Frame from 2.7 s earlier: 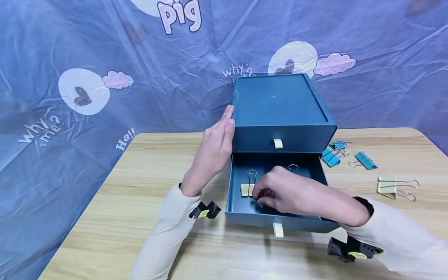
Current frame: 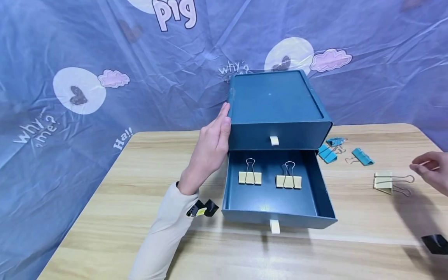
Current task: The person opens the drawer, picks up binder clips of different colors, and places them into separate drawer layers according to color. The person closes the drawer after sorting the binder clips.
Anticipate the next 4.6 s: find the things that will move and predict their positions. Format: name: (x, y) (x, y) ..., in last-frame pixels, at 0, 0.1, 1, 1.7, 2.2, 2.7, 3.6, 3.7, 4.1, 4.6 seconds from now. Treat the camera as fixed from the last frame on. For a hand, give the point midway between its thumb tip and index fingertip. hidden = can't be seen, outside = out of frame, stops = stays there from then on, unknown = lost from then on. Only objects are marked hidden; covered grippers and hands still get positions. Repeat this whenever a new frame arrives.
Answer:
pale yellow binder clip: (384, 182) (384, 182) (375, 176) (369, 173) (361, 172) (353, 174) (341, 177) (340, 177) (330, 178) (297, 183)

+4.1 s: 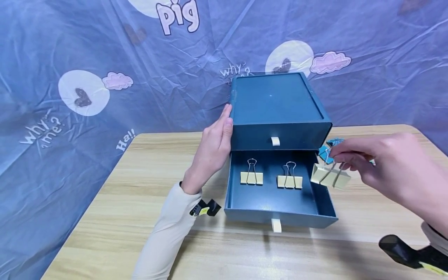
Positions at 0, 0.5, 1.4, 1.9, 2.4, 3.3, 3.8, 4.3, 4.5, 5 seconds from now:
pale yellow binder clip: (331, 175) (299, 181) (269, 190) stops
right hand: (343, 157) (308, 163) (275, 175) (270, 172) (270, 174) (270, 171) (278, 168) (291, 252) (283, 264) (273, 250)

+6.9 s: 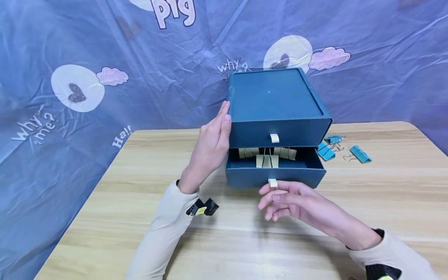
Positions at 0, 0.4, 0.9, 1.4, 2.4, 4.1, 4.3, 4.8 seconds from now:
dark blue drawer with white pull tab: (275, 167) (272, 163) (271, 157) stops
dark blue drawer with white pull tab: hidden hidden (267, 174) (268, 174) (273, 197) (274, 201) stops
right hand: (273, 198) (266, 175) (257, 192) (264, 179) (269, 231) (268, 239) stops

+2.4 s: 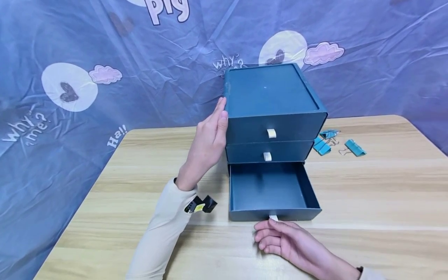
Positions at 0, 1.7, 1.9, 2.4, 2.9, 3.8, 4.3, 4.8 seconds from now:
right hand: (268, 226) (268, 234) (268, 233) (268, 233) (268, 227) (286, 242) (350, 185) (350, 141)

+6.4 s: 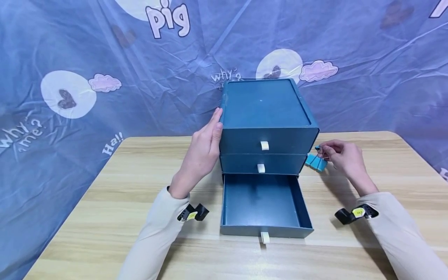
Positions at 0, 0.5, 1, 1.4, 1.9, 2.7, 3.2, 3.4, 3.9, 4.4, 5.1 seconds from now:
teal binder clip: (316, 163) (321, 169) (319, 179) (325, 187) (321, 190) (300, 203) (279, 206) (277, 204) (280, 205) stops
right hand: (330, 146) (334, 151) (327, 161) (331, 168) (329, 171) (303, 184) (281, 190) (284, 193) (289, 195) (292, 191) (289, 189)

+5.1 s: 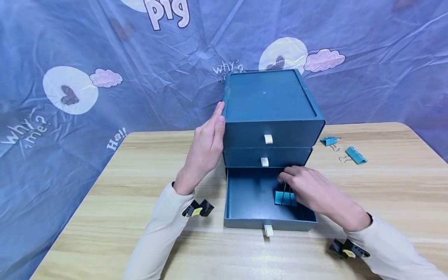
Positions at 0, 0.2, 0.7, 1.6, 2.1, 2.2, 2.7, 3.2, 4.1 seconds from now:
teal binder clip: (356, 156) (356, 156) (356, 156) (356, 156) (352, 156) (351, 156) (348, 158) (337, 155) (323, 167)
right hand: (293, 184) (290, 183) (288, 181) (366, 155) (361, 156) (359, 156) (350, 157) (341, 153) (325, 165)

